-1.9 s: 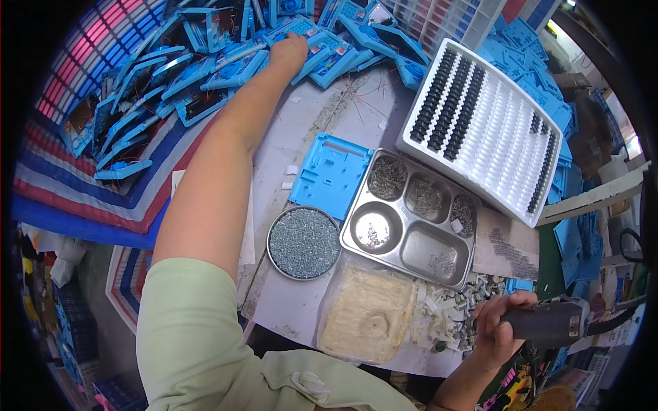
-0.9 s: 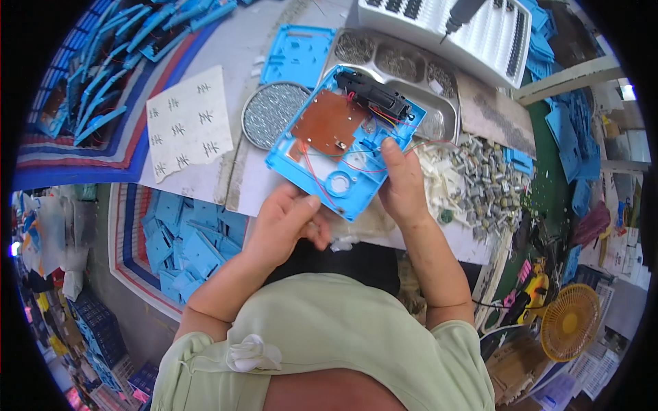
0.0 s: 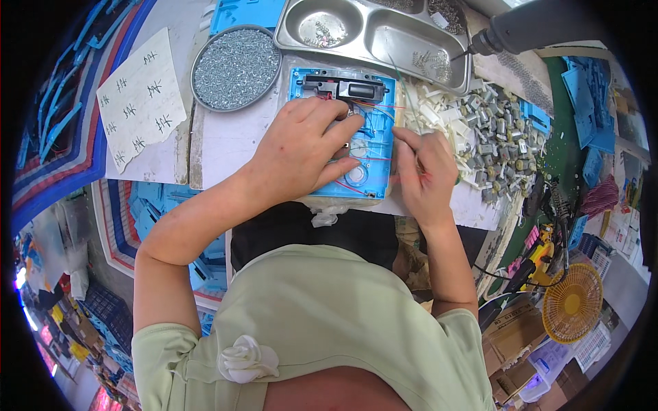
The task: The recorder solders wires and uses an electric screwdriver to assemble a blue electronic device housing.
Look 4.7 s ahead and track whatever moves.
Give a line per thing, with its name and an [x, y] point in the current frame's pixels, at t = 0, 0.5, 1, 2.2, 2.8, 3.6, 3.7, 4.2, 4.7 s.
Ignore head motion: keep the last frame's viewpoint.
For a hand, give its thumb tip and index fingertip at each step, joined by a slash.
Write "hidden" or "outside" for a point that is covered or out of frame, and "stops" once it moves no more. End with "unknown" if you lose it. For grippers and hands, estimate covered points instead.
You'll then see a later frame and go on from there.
blue housing with circuit board: [341, 134] [338, 133] [339, 131] [335, 145] [343, 134] stops
small white plastic piece: hidden hidden hidden hidden hidden hidden hidden [489, 124] [479, 152]
left hand: [348, 163]/[359, 124] [320, 222]/[349, 207] [288, 223]/[283, 219] [290, 213]/[291, 199] [287, 204]/[292, 190] [288, 202]/[291, 186] [286, 205]/[289, 188] [425, 51]/[427, 46] [415, 14]/[409, 5]
right hand: [398, 148]/[398, 133] [350, 257]/[347, 224] [304, 206]/[298, 180] unknown

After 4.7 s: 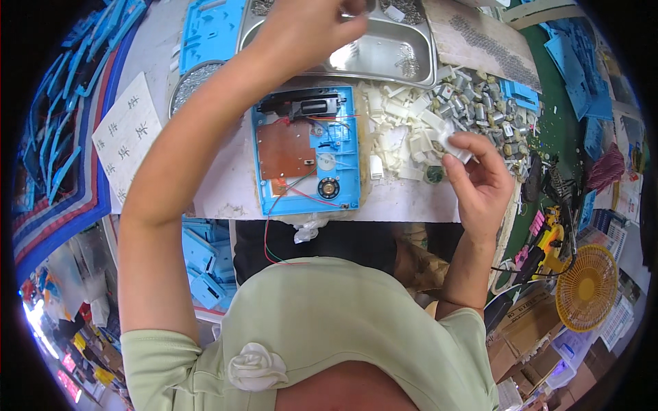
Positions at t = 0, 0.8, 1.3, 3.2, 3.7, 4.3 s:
small white plastic piece: [455, 146] [364, 42] [382, 33] [382, 34] [422, 60] [379, 54]
small metal spring: hidden [353, 34] [350, 31] hidden hidden [356, 48]
left hand: [361, 15]/[354, 6] [351, 37]/[356, 34] [348, 23]/[343, 37] [343, 34]/[340, 26] [385, 44]/[400, 36] [360, 42]/[341, 59]
right hand: [447, 157]/[452, 141] [377, 30]/[370, 44] [383, 43]/[385, 34] [372, 44]/[380, 44] [410, 65]/[419, 62] [372, 53]/[383, 46]

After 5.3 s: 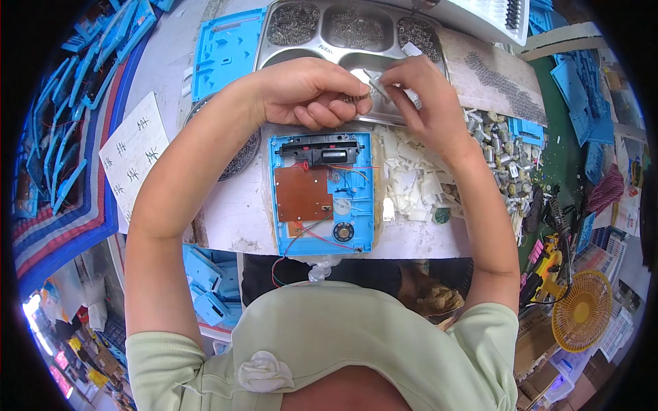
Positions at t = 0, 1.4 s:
small white plastic piece: [376, 84] [404, 71]
small metal spring: [364, 96] [387, 70]
left hand: [369, 87]/[359, 110] [390, 49]/[365, 79]
right hand: [383, 87]/[390, 73] [398, 78]/[406, 73]

